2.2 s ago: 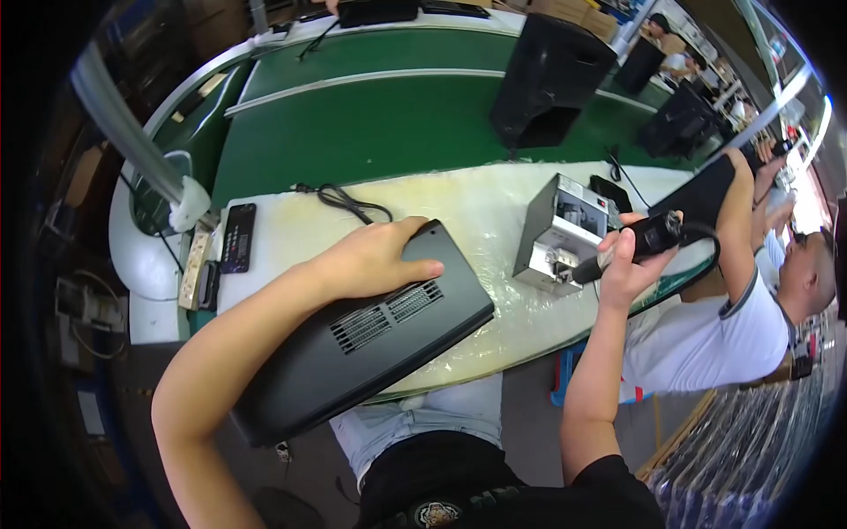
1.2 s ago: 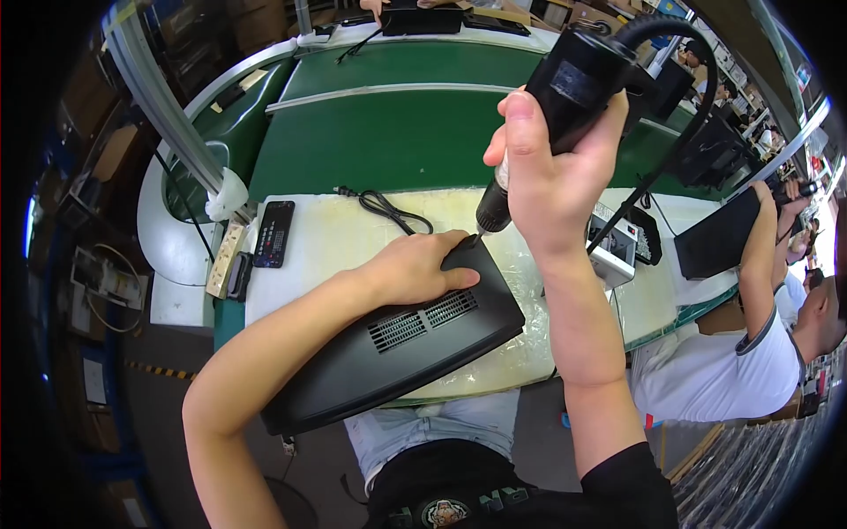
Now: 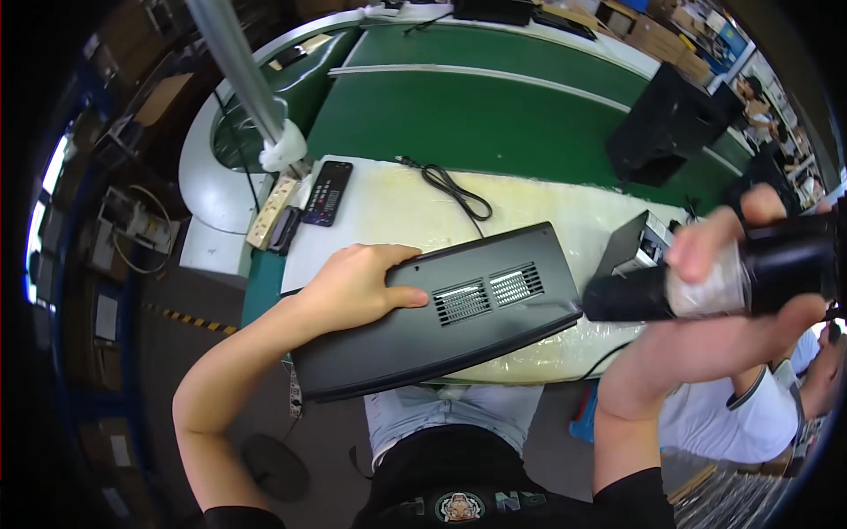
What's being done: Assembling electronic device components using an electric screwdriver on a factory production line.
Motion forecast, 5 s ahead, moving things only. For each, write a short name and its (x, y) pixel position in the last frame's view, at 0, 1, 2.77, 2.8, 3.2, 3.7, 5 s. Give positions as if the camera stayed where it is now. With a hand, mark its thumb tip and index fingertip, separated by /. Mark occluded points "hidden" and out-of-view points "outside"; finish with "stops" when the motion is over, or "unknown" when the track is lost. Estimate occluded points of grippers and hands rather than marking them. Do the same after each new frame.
black plastic device housing: (437, 315) (355, 327) (367, 323) (366, 322) (356, 321) (358, 329) (567, 256)
black corded electric screwdriver: (715, 280) (556, 159) (482, 120) (478, 120) (396, 118) (384, 114) (802, 93)
left hand: (417, 301)/(413, 254) (422, 278)/(420, 265) (428, 291)/(421, 255) (428, 291)/(421, 256) (425, 287)/(420, 250) (280, 239)/(322, 263) (603, 196)/(577, 148)
right hand: (820, 315)/(770, 179) (661, 117)/(582, 85) (544, 61)/(533, 38) (534, 62)/(531, 38) (369, 136)/(448, 34) (348, 115)/(397, 31) unknown

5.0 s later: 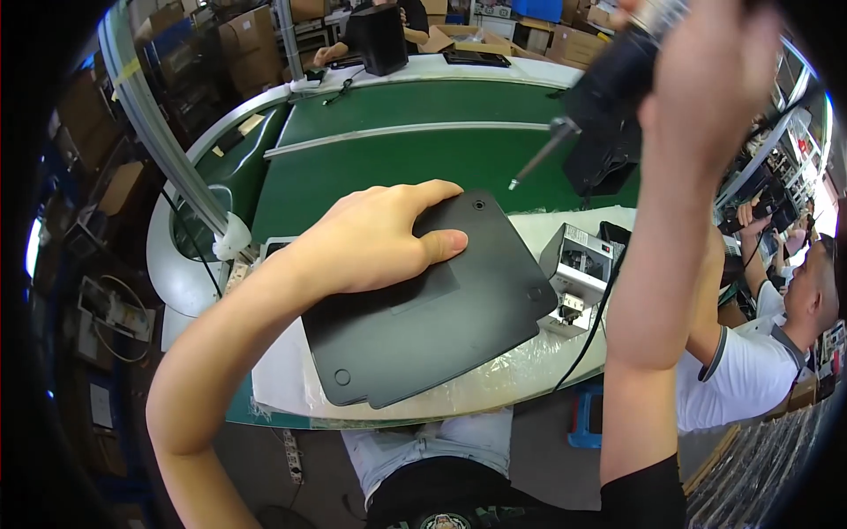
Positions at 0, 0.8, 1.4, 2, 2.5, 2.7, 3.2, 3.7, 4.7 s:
black plastic device housing: (430, 298) (425, 297) (411, 274) (399, 314) (406, 319) (404, 320) (404, 321) (404, 322) (414, 316)
black corded electric screwdriver: (635, 46) (502, 49) (640, 270) (637, 227) (389, 147) (382, 155) (377, 152) (372, 156) (616, 288)
left hand: (462, 236)/(445, 196) (449, 240)/(433, 199) (307, 282)/(314, 257) (400, 242)/(410, 249) (398, 304)/(380, 291) (397, 305)/(379, 292) (399, 304)/(377, 289) (397, 304)/(376, 288) (352, 360)/(320, 338)

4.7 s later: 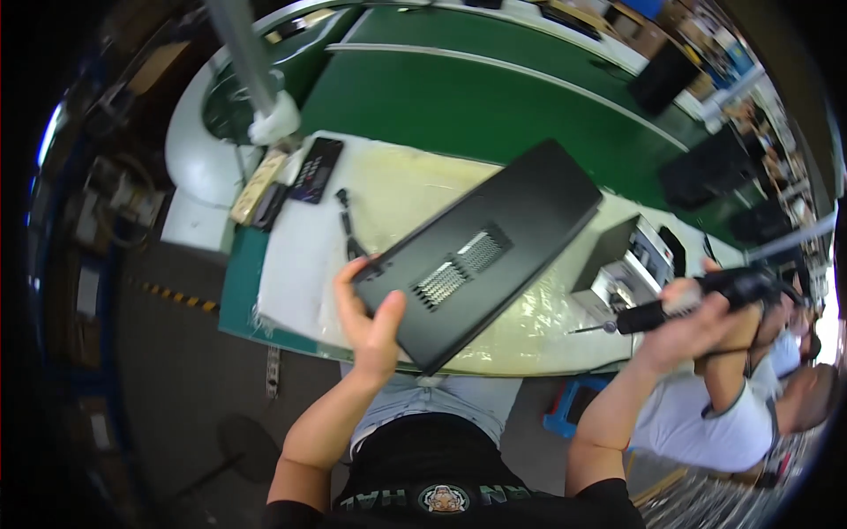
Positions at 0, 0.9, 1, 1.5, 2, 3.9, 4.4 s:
black plastic device housing: (476, 258) (451, 287) (451, 289) (471, 251) (474, 246) (438, 163) (433, 35)
black corded electric screwdriver: (688, 300) (390, 123) (395, 124) (697, 245) (683, 294) (698, 256) (506, 232)
left hand: (398, 292)/(363, 257) (409, 290)/(377, 257) (409, 290)/(377, 258) (399, 293)/(368, 258) (378, 290)/(352, 255) (420, 237)/(422, 231) (417, 33)/(422, 75)
right hand: (727, 295)/(739, 267) (360, 162)/(474, 32) (354, 163)/(465, 31) (741, 248)/(783, 206) (683, 286)/(722, 289) (757, 261)/(729, 188) (522, 203)/(511, 202)

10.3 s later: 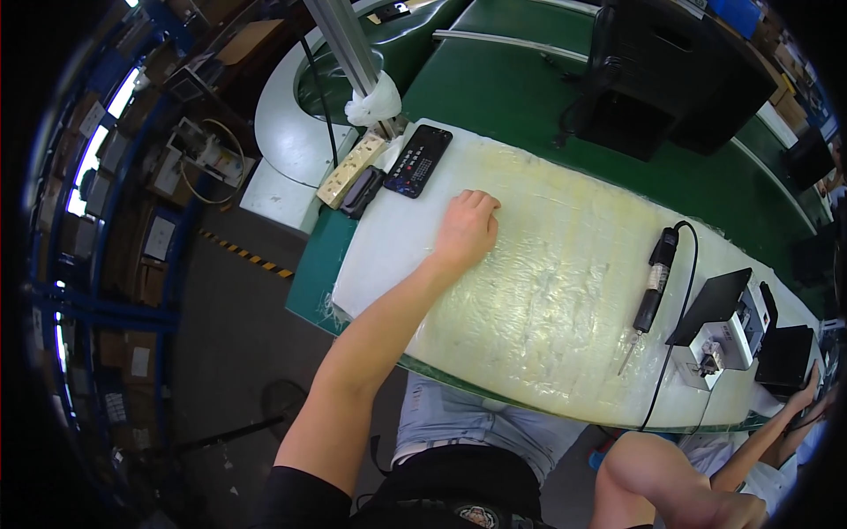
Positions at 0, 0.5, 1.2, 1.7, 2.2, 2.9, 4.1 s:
left hand: (488, 214)/(494, 210) (485, 220)/(491, 213) (502, 190)/(501, 186) (494, 166)/(493, 163) (495, 162)/(496, 152) stops

